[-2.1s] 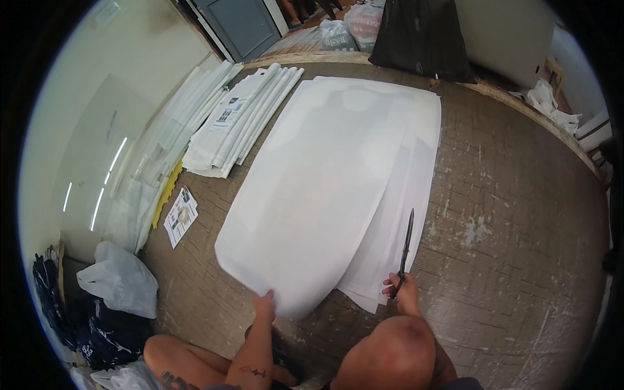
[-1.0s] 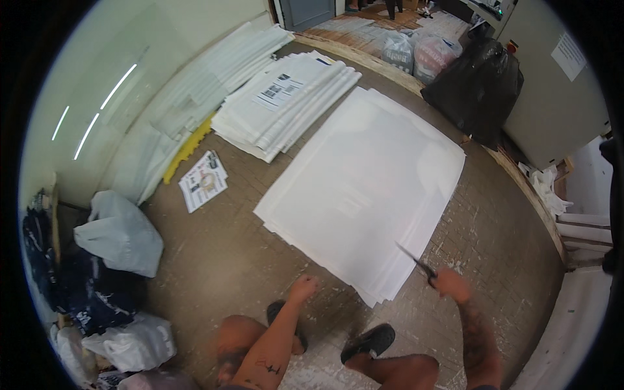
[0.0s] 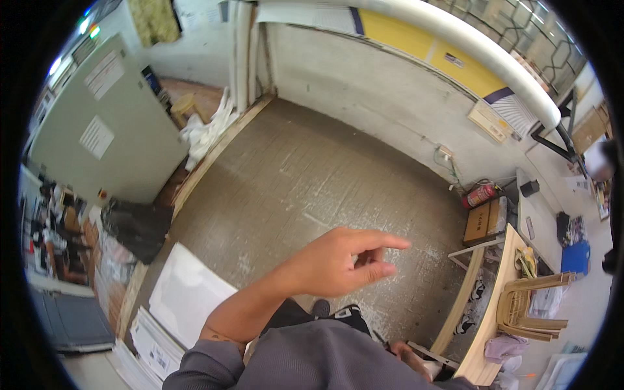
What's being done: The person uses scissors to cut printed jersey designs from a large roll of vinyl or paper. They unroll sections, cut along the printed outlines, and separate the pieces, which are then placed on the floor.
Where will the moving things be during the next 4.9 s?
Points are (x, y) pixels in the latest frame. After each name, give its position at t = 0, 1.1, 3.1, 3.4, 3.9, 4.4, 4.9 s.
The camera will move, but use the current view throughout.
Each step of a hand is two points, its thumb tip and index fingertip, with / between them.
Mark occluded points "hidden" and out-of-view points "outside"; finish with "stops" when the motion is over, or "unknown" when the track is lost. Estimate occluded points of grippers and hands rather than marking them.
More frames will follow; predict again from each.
large black scissors: hidden (382, 258) (534, 147) (531, 139) (525, 123) (475, 66) (406, 27)
large roll of printed paper: (468, 39) (449, 54) (506, 68) (390, 30) stops
yellow RYDE 99 jersey print sheet: (458, 58) (457, 96) (515, 97) (515, 97) (492, 105) (474, 97) (456, 103)
yellow DELA CRUZ 99 jersey print sheet: (395, 29) (377, 56) (494, 56) (494, 56) (478, 59) (450, 44) (388, 34)
left hand: (393, 273)/(406, 245) (385, 73)/(384, 76) (530, 66)/(526, 64) (520, 113)/(521, 119) (518, 135)/(517, 135) (508, 160)/(507, 160) (436, 151)/(436, 154)
right hand: (383, 343)/(385, 348) (376, 258)/(374, 269) (535, 163)/(538, 160) (536, 155)/(538, 151) (534, 139)/(534, 135) (484, 80)/(486, 82) (414, 37)/(420, 41)

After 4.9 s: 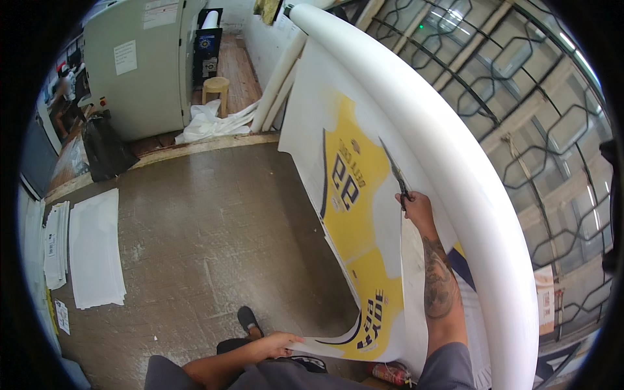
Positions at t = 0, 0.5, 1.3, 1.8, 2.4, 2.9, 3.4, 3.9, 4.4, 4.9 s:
large black scissors: (397, 174) (350, 99) (314, 59) (321, 100) (231, 211) (177, 243) (144, 265) (168, 305) (162, 296) (137, 253)
yellow RYDE 99 jersey print sheet: (369, 317) (316, 277) (216, 179) (120, 202) (111, 227) (101, 250) (109, 264) (113, 255) (106, 258) (107, 263)
yellow DELA CRUZ 99 jersey print sheet: (346, 175) (332, 149) (284, 104) (182, 114) (131, 170) (107, 194) (114, 219) (145, 224) (150, 223) (150, 223)
blank white paper strip: hidden hidden hidden hidden hidden hidden hidden (152, 215) (178, 205) (161, 201)
left hand: (302, 341)/(301, 342) (245, 286)/(256, 285) (131, 167)/(131, 165) (37, 216)/(35, 208) (109, 300)/(106, 295) (112, 326)/(109, 320) (110, 332)/(108, 328) (97, 315)/(94, 313) (150, 289)/(149, 281) (149, 296)/(150, 291)
right hand: (396, 195)/(402, 204) (348, 113)/(359, 121) (319, 70)/(321, 67) (325, 111)/(329, 114) (229, 211)/(229, 214) (178, 256)/(181, 259) (147, 275)/(152, 278) (173, 318)/(175, 320) (164, 304)/(166, 306) (138, 255)/(140, 261)

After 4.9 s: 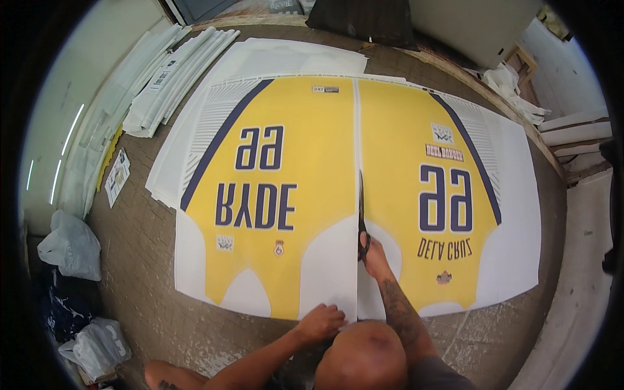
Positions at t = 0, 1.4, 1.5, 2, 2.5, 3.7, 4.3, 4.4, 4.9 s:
large black scissors: (362, 222) (359, 225) (364, 173) (293, 244) (352, 283) (363, 124) (380, 229) (384, 234) (380, 252)
yellow RYDE 99 jersey print sheet: (263, 195) (249, 177) (249, 177) (249, 177) (249, 177) (249, 177) (257, 182) (258, 182) (264, 186)
yellow DELA CRUZ 99 jersey print sheet: (444, 200) (443, 184) (441, 166) (278, 137) (262, 141) (248, 211) (247, 172) (247, 172) (246, 158)
blank white paper strip: (517, 200) (511, 195) (509, 189) (420, 177) (418, 221) stops
left hand: (336, 331)/(346, 322) (328, 301)/(326, 294) (328, 299)/(325, 292) (295, 250)/(289, 241) (308, 265)/(303, 264) (294, 356)/(295, 355) (302, 310)/(309, 296) (301, 302)/(308, 289) (245, 193)/(240, 181)
right hand: (362, 231)/(356, 242) (397, 237)/(398, 232) (399, 200)/(401, 192) (342, 269)/(346, 268) (372, 331)/(369, 335) (377, 130)/(373, 139) (405, 257)/(410, 249) (407, 263)/(413, 253) (335, 288)/(336, 277)

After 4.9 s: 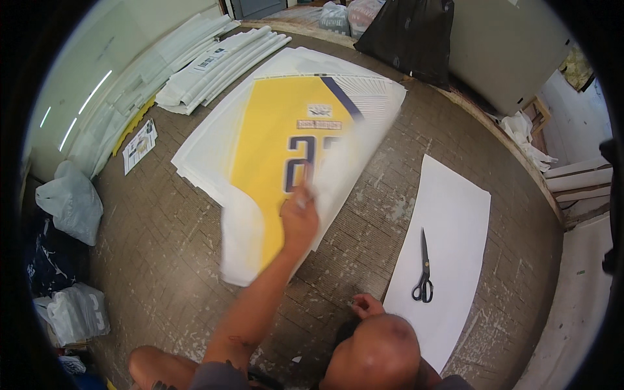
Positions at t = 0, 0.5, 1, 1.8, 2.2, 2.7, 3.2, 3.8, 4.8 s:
large black scissors: (425, 270) (425, 270) (425, 270) (425, 270) (425, 270) (425, 270) (425, 270) (425, 270) (425, 242)
yellow RYDE 99 jersey print sheet: (302, 195) (297, 158) (258, 181) (275, 187) (278, 174) (292, 196) (333, 185) (280, 151) (300, 142)
blank white paper strip: (444, 258) (444, 258) (444, 258) (444, 258) (444, 258) (444, 258) (444, 258) (444, 258) (407, 236)
left hand: (301, 195)/(296, 182) (201, 237)/(203, 236) (173, 256)/(181, 251) (229, 272)/(229, 274) (262, 278)/(262, 276) (284, 283)/(283, 279) (306, 300)/(306, 299) (275, 247)/(275, 249) (280, 241)/(274, 253)
right hand: (353, 307)/(355, 297) (364, 275)/(342, 276) (359, 251)/(363, 244) (333, 259)/(336, 247) (335, 242)/(334, 237) (349, 215)/(346, 204) (393, 249)/(393, 239) (417, 255)/(436, 246) (425, 247)/(433, 251)

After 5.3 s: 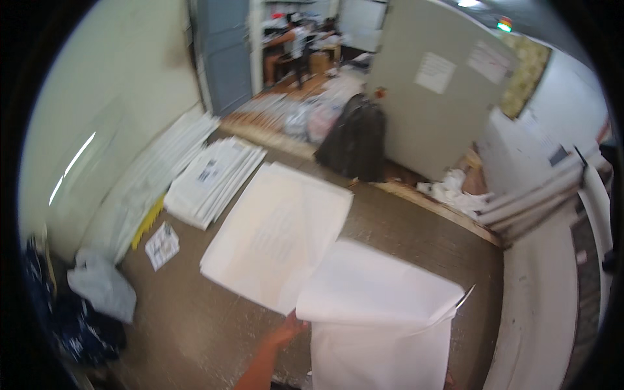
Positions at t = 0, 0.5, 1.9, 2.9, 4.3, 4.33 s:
large black scissors: (462, 300) (567, 339) (543, 201) (532, 215) hidden hidden
blank white paper strip: (378, 312) (514, 339) (536, 187) (522, 166) hidden hidden
left hand: (308, 324)/(299, 310) (404, 283)/(402, 281) (503, 205)/(504, 203) (497, 153)/(495, 151) (582, 325)/(578, 329) (588, 324)/(583, 328)
right hand: (429, 318)/(424, 314) (519, 347)/(512, 347) (517, 230)/(516, 232) (523, 233)/(522, 236) (450, 311)/(440, 312) (451, 314)/(441, 315)

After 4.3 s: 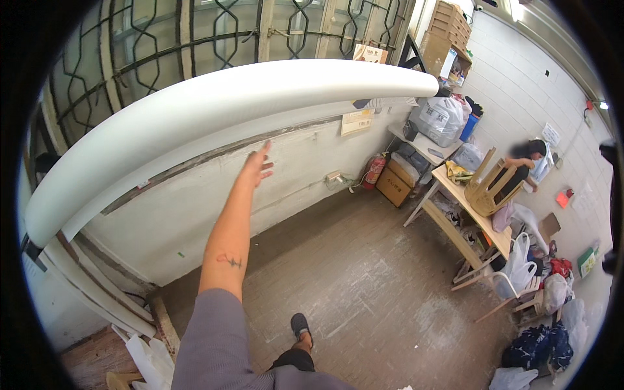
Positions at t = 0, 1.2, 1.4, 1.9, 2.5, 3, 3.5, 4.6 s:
large black scissors: hidden (323, 230) (326, 241) (327, 240) (309, 175) (315, 167) (265, 188) (118, 326)
large roll of printed paper: (224, 96) (244, 108) (241, 107) (243, 107) (249, 93) (191, 86) stops
blank white paper strip: hidden (202, 222) (209, 236) (215, 246) (230, 249) (228, 232) (221, 231) (191, 333)
left hand: (272, 148)/(270, 152) (284, 215)/(285, 217) (289, 229)/(291, 232) (301, 256)/(297, 259) (316, 282)/(318, 285) (297, 189)/(309, 180) (308, 198)/(312, 198) (235, 386)/(211, 387)
right hand: (366, 371)/(367, 373) (337, 259)/(330, 252) (344, 270)/(337, 263) (335, 259)/(332, 253) (320, 205)/(314, 198) (342, 169)/(338, 166) (288, 193)/(288, 185) (139, 332)/(137, 328)

